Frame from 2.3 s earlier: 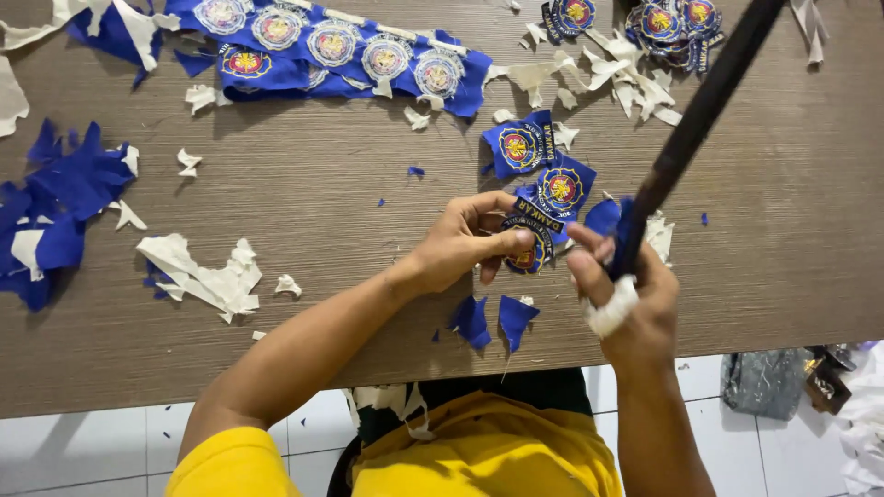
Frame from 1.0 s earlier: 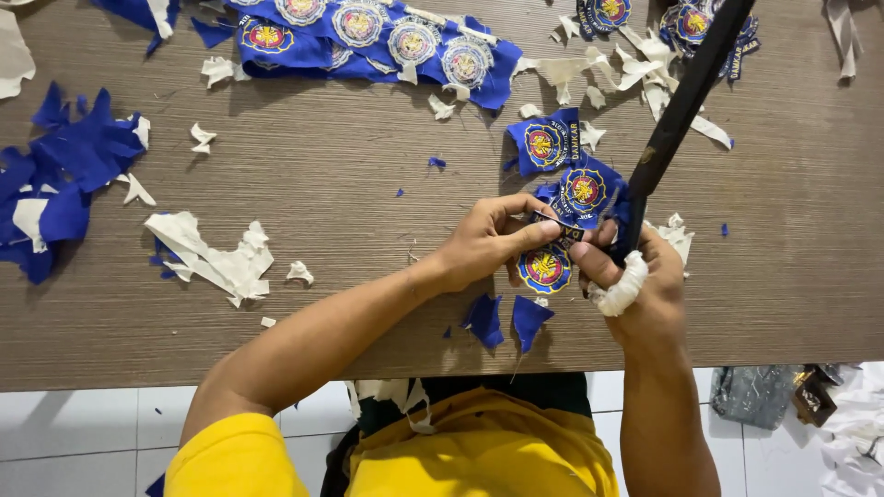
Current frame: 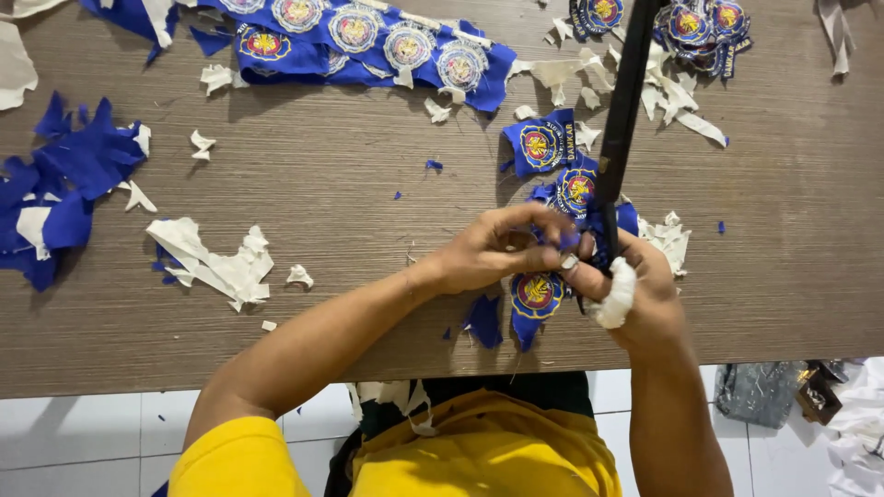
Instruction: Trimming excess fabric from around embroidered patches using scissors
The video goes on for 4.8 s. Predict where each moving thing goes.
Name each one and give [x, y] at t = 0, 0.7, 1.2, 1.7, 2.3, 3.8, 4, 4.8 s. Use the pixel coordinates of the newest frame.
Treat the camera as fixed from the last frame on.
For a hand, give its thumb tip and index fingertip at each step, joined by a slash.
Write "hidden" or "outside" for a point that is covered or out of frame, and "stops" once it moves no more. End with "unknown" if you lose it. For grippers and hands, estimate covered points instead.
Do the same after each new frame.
large black scissors: [613, 159] [614, 165] [647, 163] [664, 309] [648, 312] [649, 310] [641, 309] [659, 316]
round embroidered patch with name tab: [539, 283] [539, 266] [542, 259] [533, 236] [536, 248] [532, 246] [530, 243] [524, 230]
left hand: [557, 254]/[564, 240] [560, 277]/[568, 249] [561, 255]/[567, 241] [544, 231]/[533, 181] [541, 251]/[505, 203] [544, 236]/[505, 199] [539, 229]/[500, 195] [538, 206]/[542, 193]
right hand: [561, 262]/[579, 251] [568, 271]/[585, 264] [576, 258]/[599, 250] [658, 399]/[707, 389] [660, 405]/[732, 388] [653, 398]/[704, 394] [644, 399]/[702, 396] [655, 376]/[730, 387]

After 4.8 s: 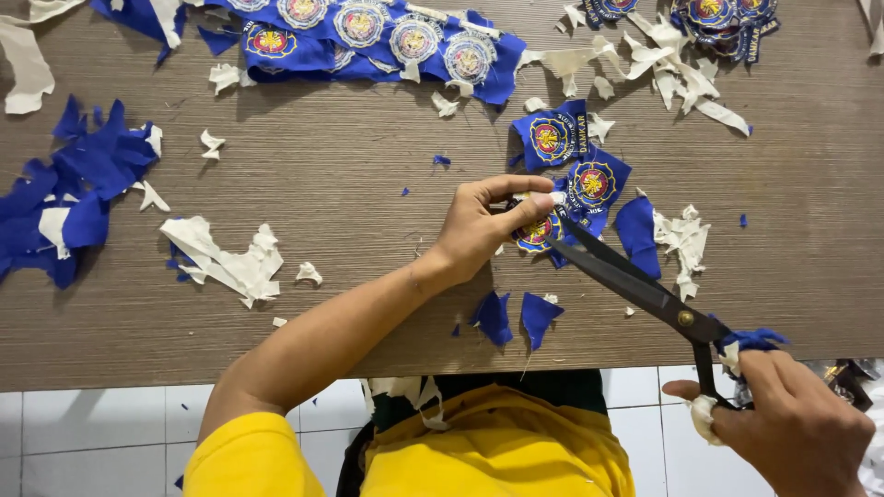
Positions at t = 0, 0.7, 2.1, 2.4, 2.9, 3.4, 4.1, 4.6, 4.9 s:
large black scissors: [677, 313] [683, 308] [601, 120] [601, 124] [641, 126] [631, 132] [560, 213] [568, 210] [568, 207]
round embroidered patch with name tab: [536, 226] [538, 231] [534, 216] [540, 221] [545, 218] [529, 195] [486, 134] [467, 135] [466, 134]
left hand: [550, 202]/[554, 188] [541, 201]/[544, 164] [487, 128]/[502, 125] [531, 196]/[532, 178] [541, 181]/[537, 169] [525, 167]/[530, 163] [510, 125]/[494, 119] [501, 135]/[475, 112] [497, 137]/[484, 120]
right hand: [673, 375]/[752, 388] [696, 366]/[770, 388] [549, 217]/[566, 215] [550, 220]/[569, 221] [561, 219]/[566, 230] [561, 191]/[562, 217] [618, 249]/[589, 278] [626, 265]/[602, 291] [604, 269]/[617, 285]

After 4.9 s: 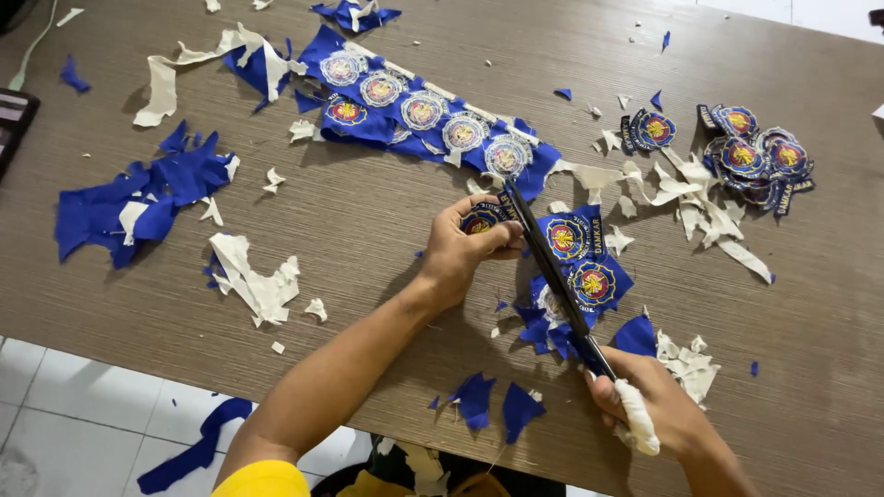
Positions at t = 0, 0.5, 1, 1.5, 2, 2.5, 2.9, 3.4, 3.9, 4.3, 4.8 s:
large black scissors: [568, 306] [568, 307] [567, 303] [568, 301] [616, 276] [566, 310] [555, 306] [550, 306] [631, 271] [649, 222] [672, 238]
round embroidered patch with name tab: [486, 220] [486, 221] [487, 221] [487, 221] [512, 214] [495, 197] [497, 201] [494, 193] [517, 231] [581, 303] [591, 307]
left hand: [513, 229]/[506, 211] [514, 228]/[500, 205] [514, 228]/[505, 211] [517, 228]/[507, 209] [514, 221]/[507, 194] [494, 196]/[486, 179] [495, 202]/[491, 188] [492, 203]/[484, 194] [510, 208]/[523, 211] [599, 295]/[597, 284] [573, 305]/[574, 275]
right hand: [589, 377]/[604, 397] [579, 372]/[599, 396] [578, 379]/[598, 394] [579, 375]/[597, 387] [629, 371]/[608, 358] [656, 388]/[604, 415] [633, 376]/[599, 410] [627, 383]/[598, 411] [669, 368]/[616, 364] [588, 322]/[601, 307] [615, 322]/[626, 323]

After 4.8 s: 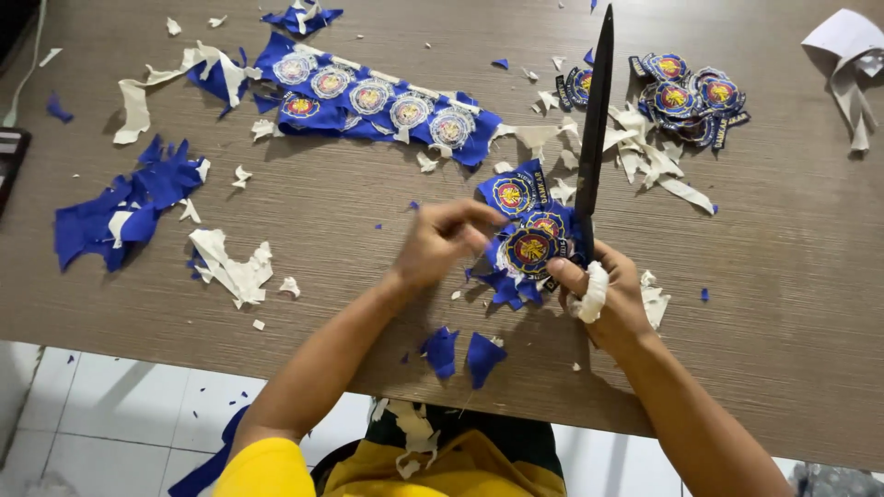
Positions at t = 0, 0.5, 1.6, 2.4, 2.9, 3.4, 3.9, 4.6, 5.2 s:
large black scissors: [588, 173] [582, 177] [582, 183] [664, 165] [658, 155] [649, 156] [640, 156] [622, 161] [603, 163]
round embroidered patch with name tab: [533, 251] [530, 254] [546, 243] [490, 190] [477, 156] [525, 150] [571, 144] stops
embroidered patch on blue fabric square: [514, 192] [514, 192] [514, 192] [514, 192] [514, 192] [514, 192] [485, 191] [491, 202] [491, 202]
embroidered patch on blue fabric square: [548, 225] [548, 225] [548, 225] [548, 225] [548, 225] [548, 225] [519, 227] [549, 228] [543, 234]
left hand: [494, 239]/[502, 218] [500, 253]/[510, 217] [559, 289]/[574, 248] [502, 200]/[519, 163] [484, 125]/[511, 156] [596, 94]/[583, 58] [511, 253]/[490, 228] [460, 173]/[474, 161] [508, 194]/[499, 141]
right hand: [549, 258]/[560, 258] [543, 259]/[554, 256] [560, 252]/[554, 254] [629, 236]/[611, 212] [612, 223]/[599, 209] [603, 225]/[600, 216] [601, 224]/[587, 216] [557, 240]/[571, 223] [549, 243]/[561, 227]

